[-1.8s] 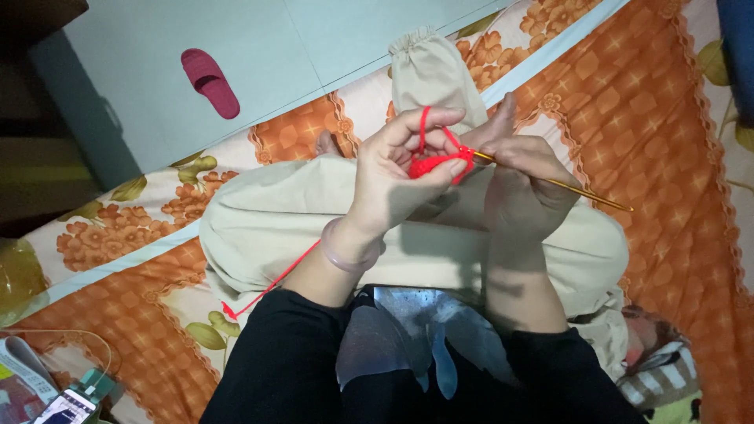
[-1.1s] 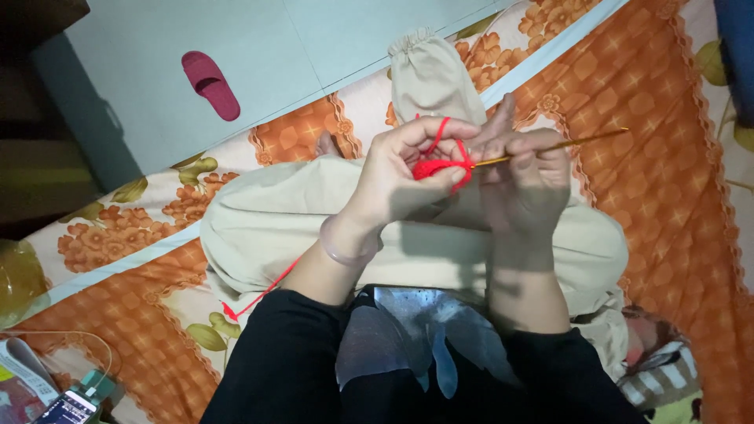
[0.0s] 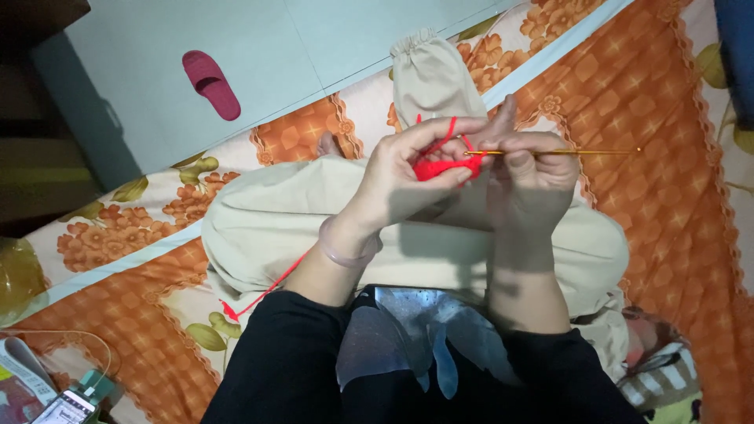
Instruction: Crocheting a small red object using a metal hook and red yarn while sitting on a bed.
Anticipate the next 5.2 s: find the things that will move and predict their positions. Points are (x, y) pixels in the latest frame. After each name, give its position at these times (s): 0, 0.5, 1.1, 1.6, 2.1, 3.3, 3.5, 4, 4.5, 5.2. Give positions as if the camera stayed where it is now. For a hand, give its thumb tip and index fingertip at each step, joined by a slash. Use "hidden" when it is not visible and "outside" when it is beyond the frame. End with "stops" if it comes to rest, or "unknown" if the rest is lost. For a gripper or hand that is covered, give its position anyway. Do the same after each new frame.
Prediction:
gold metal crochet hook: (553, 152) (600, 139) (593, 150) (631, 144) (573, 169) (572, 156) (575, 163) (549, 198) (529, 202) (552, 195)
small red crochet piece with yarn: (448, 168) (491, 163) (487, 161) (519, 153) (475, 171) (435, 168) (434, 168) (436, 167) (467, 178) (438, 167)
left hand: (475, 174)/(481, 125) (431, 143)/(436, 133) (480, 188)/(487, 115) (426, 235)/(444, 231) (481, 163)/(426, 61) (459, 163)/(418, 66) (453, 162)/(417, 67) (458, 160)/(412, 71) (471, 159)/(422, 79) (456, 158)/(407, 65)
right hand: (512, 144)/(508, 145) (586, 134)/(572, 136) (566, 146)/(552, 138) (600, 128)/(591, 129) (539, 154)/(533, 148) (518, 154)/(514, 154) (516, 163)/(510, 158) (492, 156)/(483, 163) (495, 158)/(495, 161) (516, 168)/(507, 170)

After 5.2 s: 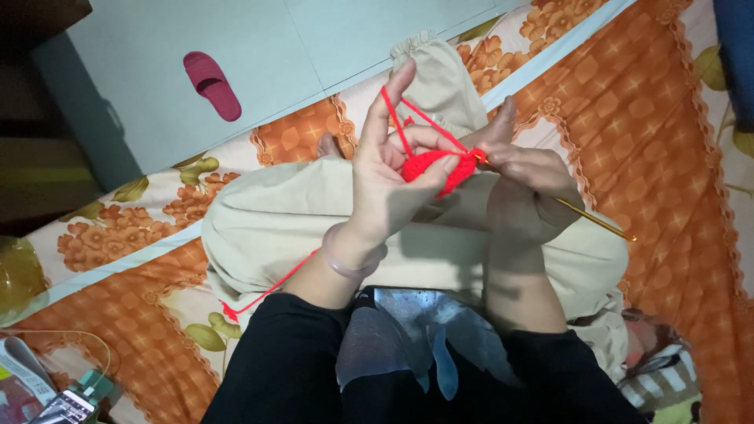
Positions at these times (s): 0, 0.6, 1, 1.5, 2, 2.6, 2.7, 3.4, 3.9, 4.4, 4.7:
gold metal crochet hook: (553, 197) (535, 155) (548, 157) (517, 149) (528, 153) (518, 147) (534, 157) (571, 173) (528, 164) (552, 146) (564, 150)
small red crochet piece with yarn: (439, 168) (445, 170) (445, 169) (452, 148) (441, 159) (453, 162) (449, 165) (444, 181) (442, 171) stops
left hand: (457, 159)/(409, 67) (468, 164)/(449, 89) (466, 167)/(446, 85) (472, 150)/(475, 128) (464, 143)/(425, 85) (476, 154)/(436, 93) (485, 168)/(430, 86) (467, 170)/(460, 90) (470, 167)/(453, 93) (464, 158)/(457, 98) (460, 157)/(451, 101)
right hand: (516, 170)/(508, 172) (502, 154)/(498, 150) (516, 155)/(499, 153) (506, 140)/(504, 123) (511, 143)/(507, 129) (528, 143)/(523, 122) (520, 155)/(518, 135) (536, 173)/(519, 162) (500, 161)/(488, 159) (533, 149)/(519, 145) (531, 153)/(517, 151)

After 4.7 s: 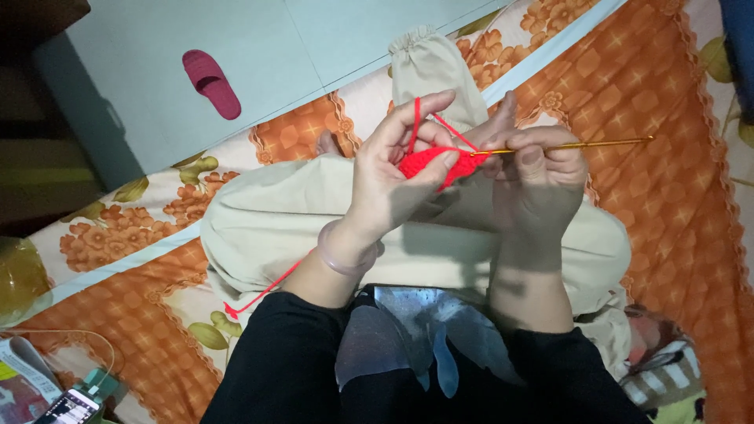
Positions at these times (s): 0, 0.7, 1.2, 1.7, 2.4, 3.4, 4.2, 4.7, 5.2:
gold metal crochet hook: (563, 146) (562, 189) (559, 139) (564, 143) (559, 186) (552, 137) (552, 175) (549, 185) (557, 188)
right hand: (529, 149)/(515, 148) (500, 155)/(491, 159) (528, 141)/(516, 141) (525, 147)/(514, 148) (478, 148)/(490, 148) (521, 131)/(509, 135) (484, 150)/(486, 148) (488, 146)/(493, 144) (495, 149)/(501, 147)

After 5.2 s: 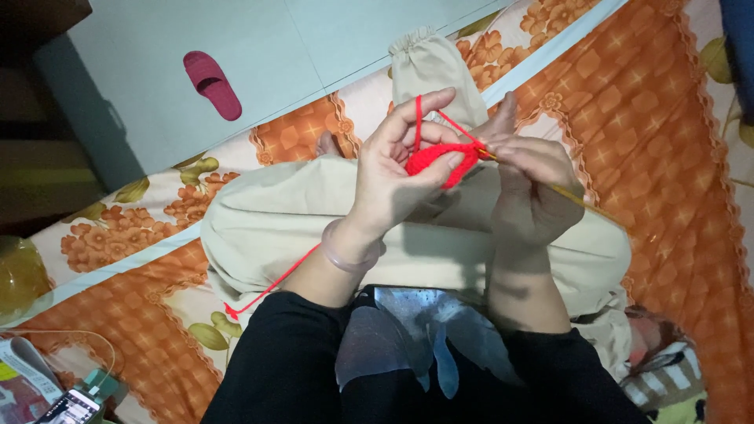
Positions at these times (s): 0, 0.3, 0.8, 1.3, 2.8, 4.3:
gold metal crochet hook: (556, 188) (539, 213) (558, 194) (550, 160) (570, 138) (507, 142)
small red crochet piece with yarn: (443, 163) (460, 169) (453, 172) (446, 165) (483, 173) (448, 153)
left hand: (465, 156)/(444, 93) (471, 158)/(446, 104) (458, 155)/(452, 114) (452, 150)/(447, 109) (406, 203)/(418, 186) (468, 145)/(432, 77)
right hand: (494, 149)/(499, 147) (490, 153)/(494, 157) (513, 177)/(506, 163) (523, 153)/(510, 152) (545, 153)/(539, 147) (504, 134)/(510, 96)

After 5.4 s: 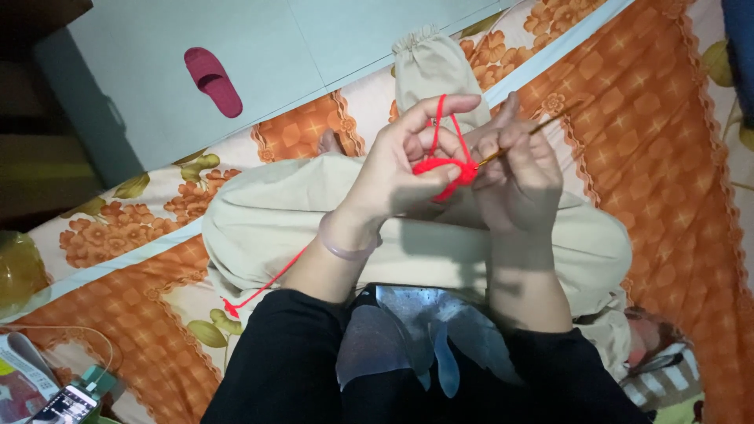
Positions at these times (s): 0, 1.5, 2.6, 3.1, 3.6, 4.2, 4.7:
gold metal crochet hook: (524, 135) (561, 154) (544, 180) (565, 165) (539, 152) (557, 129) (560, 137)
small red crochet piece with yarn: (444, 174) (441, 163) (466, 174) (445, 161) (451, 165) (475, 166) (489, 167)
left hand: (458, 170)/(474, 105) (457, 153)/(452, 104) (472, 150)/(459, 105) (455, 146)/(452, 115) (476, 164)/(472, 118) (447, 182)/(471, 140) (433, 144)/(440, 107)
right hand: (518, 134)/(504, 144) (528, 146)/(512, 149) (526, 170)/(503, 153) (532, 158)/(514, 162) (498, 146)/(486, 147) (555, 128)/(534, 133) (559, 139)/(540, 150)

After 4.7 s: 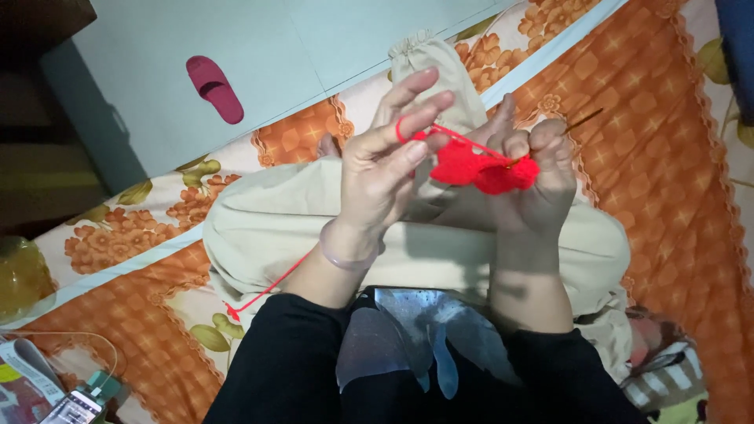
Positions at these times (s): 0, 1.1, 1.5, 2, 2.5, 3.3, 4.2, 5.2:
gold metal crochet hook: (554, 138) (541, 151) (534, 171) (512, 149) (549, 171) (552, 165) (515, 160) (549, 144)
small red crochet piece with yarn: (484, 168) (468, 171) (469, 153) (453, 164) (431, 171) (430, 180) (434, 176) (433, 166)
left hand: (427, 146)/(433, 111) (467, 157)/(430, 77) (466, 157)/(464, 129) (469, 158)/(412, 80) (461, 173)/(423, 72) (455, 187)/(452, 89) (451, 174)/(451, 92) (449, 154)/(437, 91)
right hand: (553, 139)/(535, 150) (516, 148)/(503, 149) (501, 147)/(495, 133) (510, 142)/(502, 105) (506, 165)/(494, 161) (513, 168)/(494, 166) (487, 164)/(471, 165) (523, 147)/(505, 148)

